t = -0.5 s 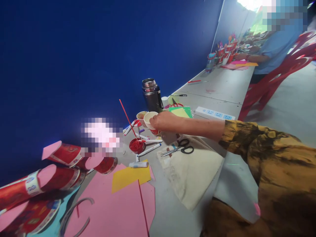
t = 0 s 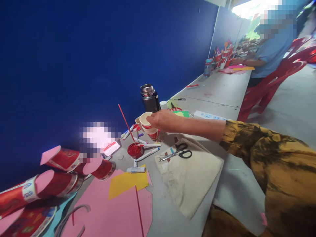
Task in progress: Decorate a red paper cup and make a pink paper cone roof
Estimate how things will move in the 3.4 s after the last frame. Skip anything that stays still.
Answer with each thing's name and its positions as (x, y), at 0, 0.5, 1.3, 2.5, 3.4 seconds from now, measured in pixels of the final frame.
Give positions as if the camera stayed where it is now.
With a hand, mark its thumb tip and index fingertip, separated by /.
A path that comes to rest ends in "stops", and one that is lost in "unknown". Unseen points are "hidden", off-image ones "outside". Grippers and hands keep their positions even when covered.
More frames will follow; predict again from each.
red patterned paper cup: (150, 126) (128, 137) (120, 198) (108, 215) (106, 212)
right hand: (155, 123)/(153, 123) (137, 131)/(146, 133) (134, 181)/(131, 186) (128, 222)/(131, 216) (131, 213)/(139, 207)

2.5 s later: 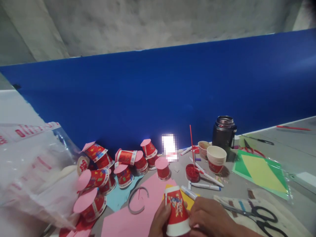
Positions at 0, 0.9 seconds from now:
red patterned paper cup: (176, 211) (169, 206)
right hand: (193, 236)/(191, 232) (191, 229)/(195, 232)

